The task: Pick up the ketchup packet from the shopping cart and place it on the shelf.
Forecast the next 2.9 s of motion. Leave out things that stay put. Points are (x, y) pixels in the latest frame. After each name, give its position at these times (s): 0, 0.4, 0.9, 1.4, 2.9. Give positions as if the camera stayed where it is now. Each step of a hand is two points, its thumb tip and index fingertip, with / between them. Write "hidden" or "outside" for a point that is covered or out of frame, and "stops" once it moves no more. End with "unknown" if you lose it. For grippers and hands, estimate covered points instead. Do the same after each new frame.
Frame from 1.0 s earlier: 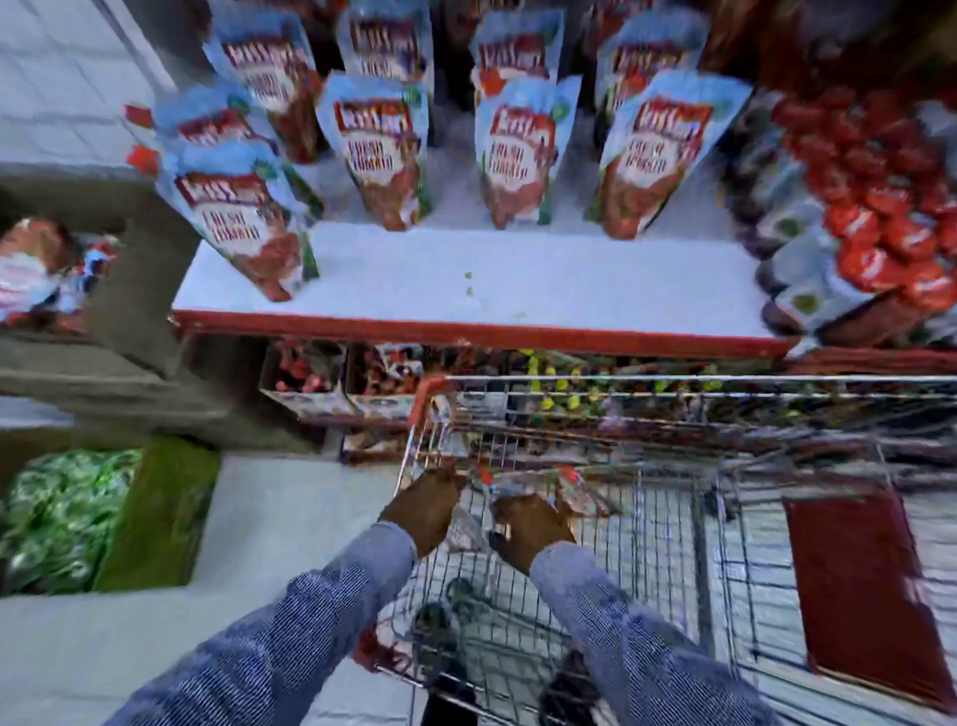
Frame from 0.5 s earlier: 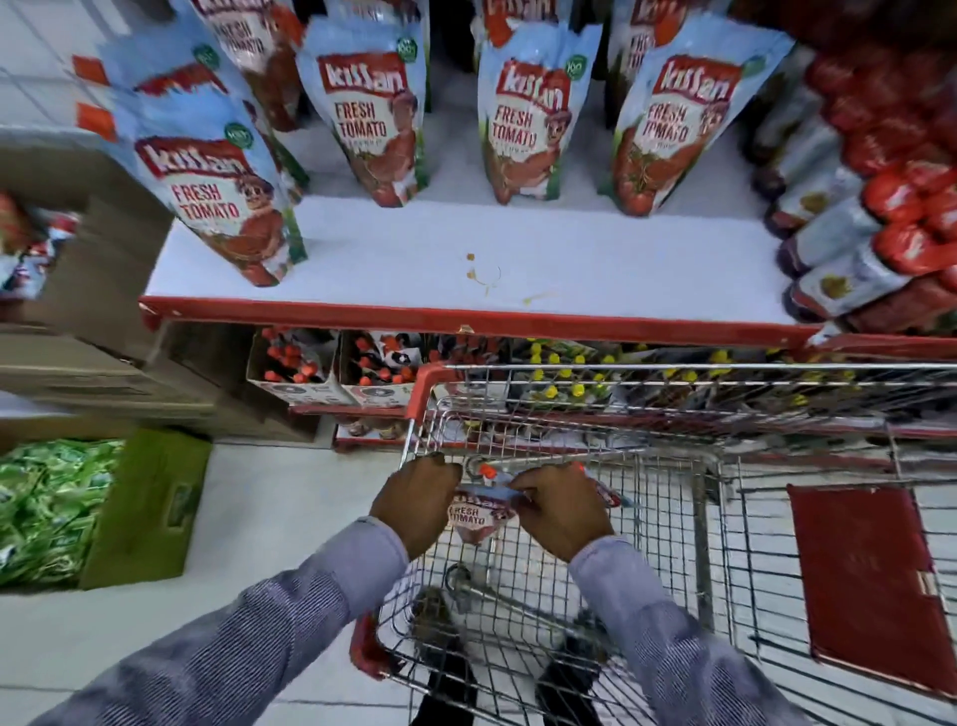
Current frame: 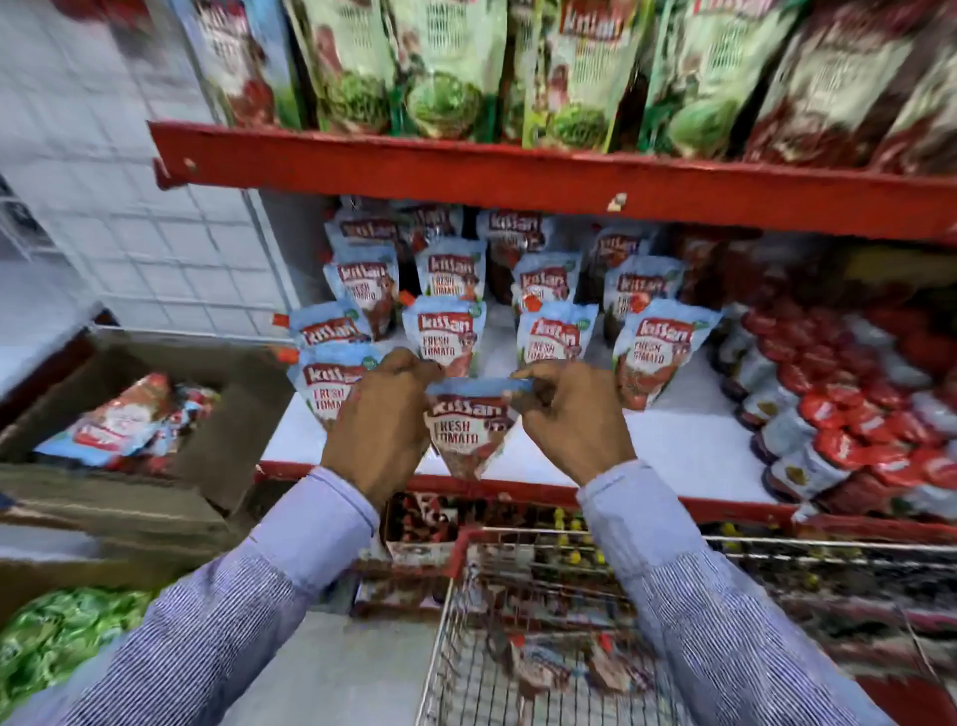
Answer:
Kissan tomato ketchup pouch: (470, 424) (447, 413) (437, 407) stops
Kissan tomato ketchup pouch: (541, 666) (541, 666) (543, 655) (550, 657) (513, 395)
left hand: (412, 410)/(441, 379) (398, 374)/(422, 352) (508, 623)/(520, 606) (507, 629)/(540, 622) (609, 633)/(626, 616)
right hand: (522, 395)/(512, 395) (482, 386)/(475, 366) (571, 644)/(570, 625) (609, 649)/(586, 644) (651, 675)/(654, 653)

